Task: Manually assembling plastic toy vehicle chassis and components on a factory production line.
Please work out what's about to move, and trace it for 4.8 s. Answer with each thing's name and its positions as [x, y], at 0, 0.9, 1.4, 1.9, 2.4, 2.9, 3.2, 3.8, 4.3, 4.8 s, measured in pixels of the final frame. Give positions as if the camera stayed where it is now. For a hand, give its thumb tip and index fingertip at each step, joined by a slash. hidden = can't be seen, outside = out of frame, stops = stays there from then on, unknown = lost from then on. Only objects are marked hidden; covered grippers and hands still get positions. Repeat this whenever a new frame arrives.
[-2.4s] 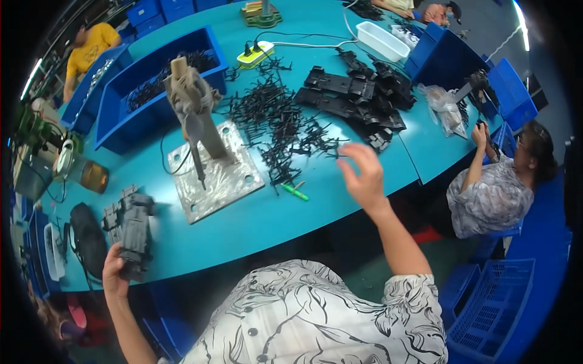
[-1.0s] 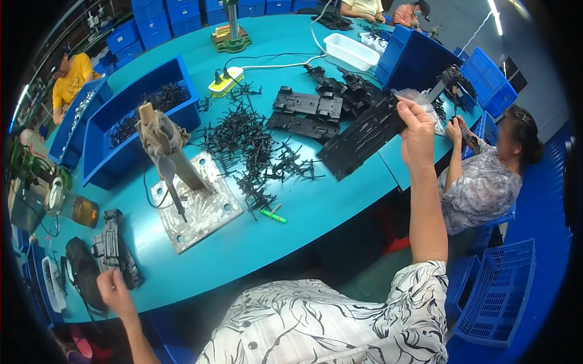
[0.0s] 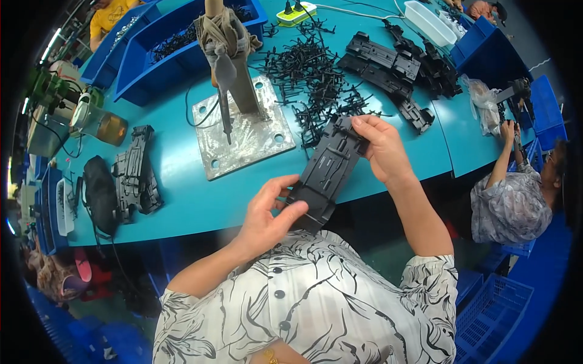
black plastic toy car chassis: [328, 171] [300, 179] [295, 176] [296, 176] [304, 174] [305, 178] [309, 173] [309, 174] [314, 168] [317, 168]
small black plastic axle piece: hidden hidden hidden hidden hidden [385, 128] [364, 163] [371, 166] [320, 194] [320, 197]
left hand: [301, 205]/[297, 178] [276, 201]/[301, 187] [258, 189]/[304, 188] [283, 231]/[294, 185] [307, 228]/[291, 176] [310, 225]/[288, 176] [312, 219]/[292, 170] [295, 192]/[300, 180] [302, 192]/[308, 180] [304, 193]/[306, 188]
right hand: [358, 120]/[350, 121] [355, 128]/[350, 125] [340, 137]/[338, 130] [371, 110]/[370, 112] [381, 108]/[379, 110] [402, 123]/[396, 128] [380, 151]/[379, 153] [375, 162]/[376, 155] [331, 208]/[326, 200] [333, 209]/[327, 201]

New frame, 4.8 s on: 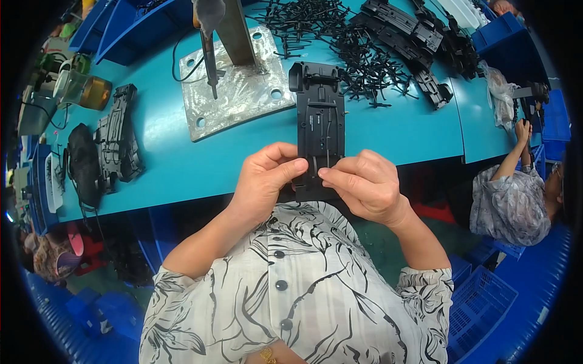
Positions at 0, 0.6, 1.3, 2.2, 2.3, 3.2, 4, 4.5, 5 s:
black plastic toy car chassis: [319, 133] [322, 133] [323, 131] [328, 132] [327, 132] [330, 130] [341, 132] [317, 138] [295, 139]
small black plastic axle piece: [321, 167] [320, 171] [323, 174] [318, 178] [315, 178] [309, 174] hidden hidden hidden
left hand: [301, 161]/[305, 155] [310, 164]/[310, 158] [310, 162]/[308, 155] [306, 164]/[306, 158] [305, 164]/[305, 158] [300, 166]/[292, 145] [318, 192]/[318, 158] [283, 166]/[292, 148] [232, 133]/[268, 140]
right hand: [334, 181]/[329, 173] [332, 184]/[326, 176] [339, 171]/[339, 172] [330, 179]/[325, 159] [328, 175]/[322, 157] [323, 161]/[321, 151] [339, 154]/[333, 156] [328, 150]/[328, 150] [294, 156]/[284, 149]

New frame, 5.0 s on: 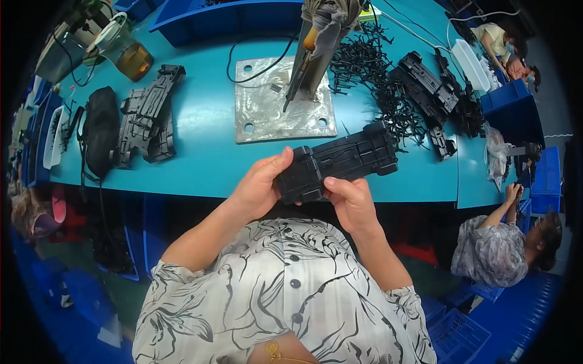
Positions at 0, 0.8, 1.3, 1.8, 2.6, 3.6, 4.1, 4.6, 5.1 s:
black plastic toy car chassis: [335, 164] [314, 140] [310, 125] [306, 122] [303, 121] [304, 124] [303, 122] [298, 114] [296, 113]
left hand: [286, 145]/[310, 159] [264, 124]/[288, 138] [259, 103]/[279, 117] [256, 97]/[275, 109] [256, 93]/[273, 106] [256, 99]/[275, 108] [255, 97]/[274, 105] [254, 89]/[271, 100] [252, 88]/[270, 98]
right hand: [331, 178]/[322, 170] [312, 154]/[301, 150] [304, 136]/[296, 137] [302, 130]/[292, 131] [301, 130]/[291, 130] [301, 137]/[292, 130] [312, 128]/[293, 133] [308, 117]/[287, 120] [306, 117]/[285, 121]

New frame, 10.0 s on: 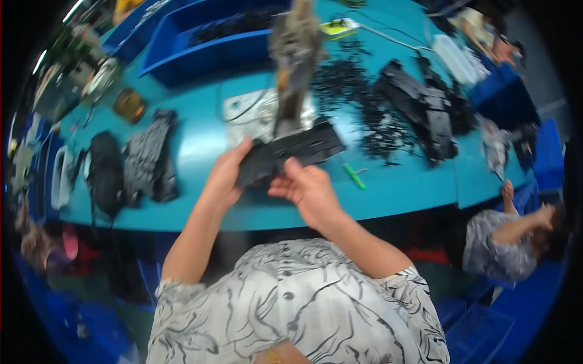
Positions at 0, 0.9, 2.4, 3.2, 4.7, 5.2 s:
black plastic toy car chassis: [290, 155] [310, 206] [310, 222] [307, 223] [309, 210] [318, 214]
left hand: [250, 130]/[265, 141] [303, 170]/[308, 164] [293, 186]/[301, 188] [295, 194]/[299, 194] [301, 192]/[300, 180] [302, 182]/[302, 168]
right hand: [292, 159]/[280, 170] [352, 190]/[350, 175] [330, 197]/[334, 194] [321, 197]/[325, 196] [317, 201]/[330, 179] [345, 182]/[320, 174]

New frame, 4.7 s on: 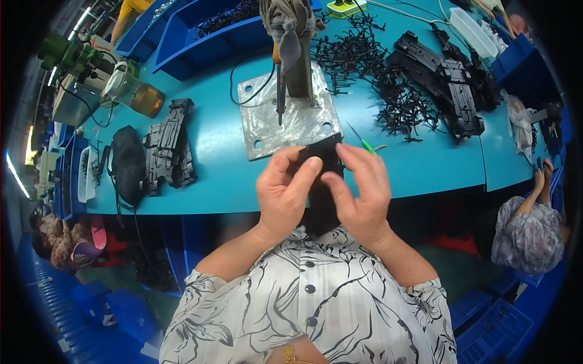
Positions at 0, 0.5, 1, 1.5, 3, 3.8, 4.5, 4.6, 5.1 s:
black plastic toy car chassis: [322, 185] [333, 190] [311, 193] [297, 186] [287, 183] [282, 182] stops
left hand: [312, 165]/[311, 153] [315, 156]/[316, 143] [295, 156]/[302, 151] [279, 143]/[287, 140] [273, 133]/[279, 137] stops
right hand: [331, 175]/[343, 150] [361, 155]/[334, 148] [341, 158]/[330, 153] [325, 144]/[317, 144] [315, 135]/[311, 141] stops

